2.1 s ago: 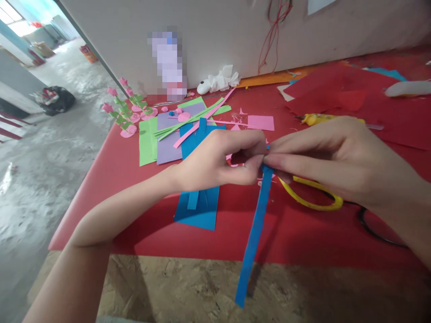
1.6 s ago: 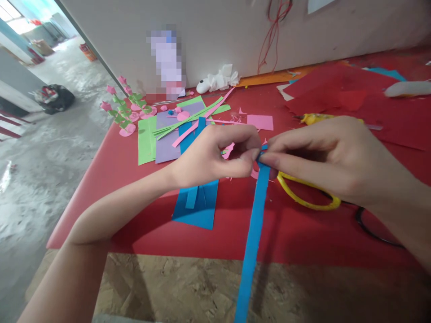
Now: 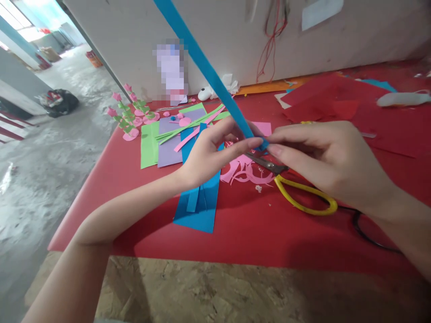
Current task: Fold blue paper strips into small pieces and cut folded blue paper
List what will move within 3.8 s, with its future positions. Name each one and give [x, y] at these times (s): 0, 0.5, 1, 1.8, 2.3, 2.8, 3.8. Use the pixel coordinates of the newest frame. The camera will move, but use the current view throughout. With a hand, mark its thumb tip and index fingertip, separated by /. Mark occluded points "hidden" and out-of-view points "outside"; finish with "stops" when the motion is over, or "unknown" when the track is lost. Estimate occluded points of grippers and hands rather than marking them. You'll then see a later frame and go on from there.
long blue paper strip: [210, 75] [222, 100] [225, 107] [343, 76] [346, 111] [349, 76] [342, 75]
left hand: [265, 141]/[257, 141] [265, 135]/[254, 143] [273, 142]/[260, 150] [268, 152]/[279, 147] [267, 147]/[269, 150] [261, 136]/[268, 153] [271, 157]/[247, 171]
right hand: [264, 149]/[267, 165] [252, 153]/[277, 171] unknown

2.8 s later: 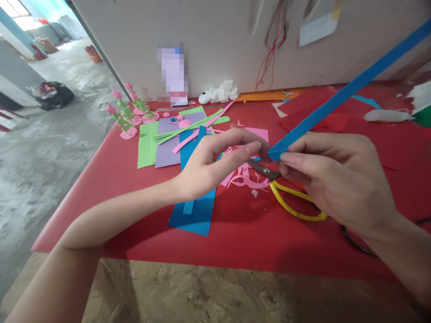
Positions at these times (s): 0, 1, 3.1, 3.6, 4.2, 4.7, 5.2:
long blue paper strip: [343, 94] [338, 93] [229, 123] [220, 120] [213, 130] [225, 112] [216, 97]
left hand: [261, 143]/[267, 160] [270, 164]/[246, 177] [266, 144]/[265, 155] [267, 150]/[272, 161] [266, 149]/[268, 153] [268, 147]/[264, 162] [268, 152]/[259, 160]
right hand: [277, 154]/[290, 178] [277, 154]/[273, 166] [284, 160]/[266, 147] unknown

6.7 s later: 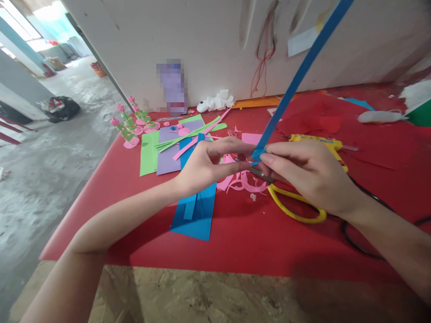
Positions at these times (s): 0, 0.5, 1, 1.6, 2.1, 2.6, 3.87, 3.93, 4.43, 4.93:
long blue paper strip: [298, 79] [263, 105] [313, 174] [241, 117] [239, 126] [232, 133] [266, 188] [275, 193] [283, 144] [276, 112]
left hand: [254, 167]/[267, 157] [252, 159]/[252, 156] [256, 165]/[260, 153] [258, 155]/[253, 160] [265, 165]/[254, 167] [260, 163]/[244, 177] [254, 162]/[261, 158] [255, 163]/[262, 159] [252, 160]/[254, 164] [259, 160]/[255, 165]
right hand: [256, 156]/[275, 179] [249, 159]/[273, 176] [251, 155]/[266, 171] [253, 154]/[270, 178] [259, 163]/[288, 181] [249, 167]/[276, 186] [250, 158]/[258, 182] [250, 158]/[262, 181] [253, 157]/[274, 177] unknown

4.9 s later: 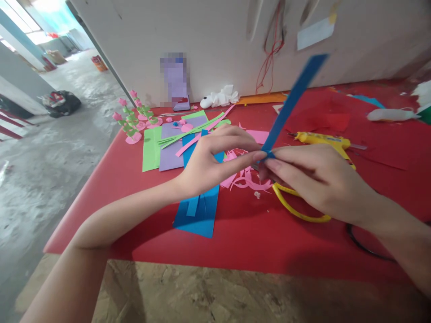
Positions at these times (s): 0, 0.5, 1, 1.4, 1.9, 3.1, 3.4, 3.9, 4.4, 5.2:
long blue paper strip: [290, 106] [281, 103] [294, 94] [283, 103] [304, 168] [264, 130] [254, 134] [251, 133] [251, 134] [242, 133]
left hand: [269, 157]/[264, 162] [266, 153]/[266, 169] [267, 153]/[267, 161] [268, 159]/[271, 157] [258, 161]/[270, 152] [267, 158]/[267, 159] [267, 157]/[263, 159] [269, 151]/[264, 157] [270, 154]/[266, 158] [262, 150]/[263, 157]

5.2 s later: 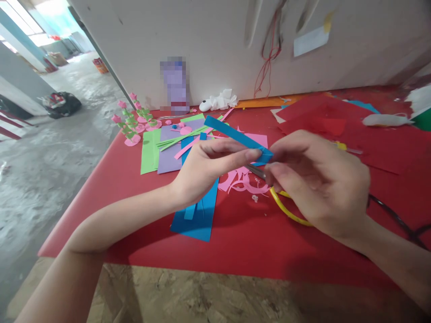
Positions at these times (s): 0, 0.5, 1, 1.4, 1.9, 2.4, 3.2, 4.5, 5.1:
long blue paper strip: [239, 138] [248, 142] [252, 139] [245, 142] [244, 144] [253, 141] [268, 164] [271, 142] [264, 146]
left hand: [258, 155]/[260, 161] [263, 159]/[263, 165] [264, 160]/[263, 165] [265, 159]/[258, 169] [273, 161]/[253, 165] [260, 159]/[258, 163] [255, 169]/[261, 168] [261, 164]/[270, 165] [264, 167]/[272, 166]
right hand: [264, 164]/[272, 163] [266, 162]/[275, 183] [269, 163]/[280, 183] [265, 166]/[275, 185] [261, 167]/[270, 187] [262, 160]/[264, 185] [259, 161]/[274, 189] [273, 159]/[272, 176] [271, 160]/[280, 186]

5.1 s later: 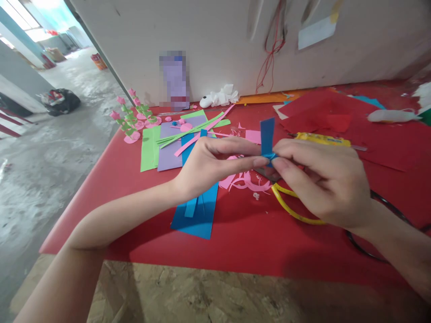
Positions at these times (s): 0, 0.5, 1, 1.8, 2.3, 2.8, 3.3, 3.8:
long blue paper strip: [267, 142] [278, 159] [280, 163] [269, 155] [261, 159] [259, 158] [261, 153] [276, 155]
left hand: [267, 164]/[276, 163] [262, 167]/[279, 159] [264, 168]/[283, 157] [268, 160]/[279, 163] [280, 167]/[268, 170] [274, 163]/[260, 168] [270, 155]/[263, 157] [264, 153]/[271, 159]

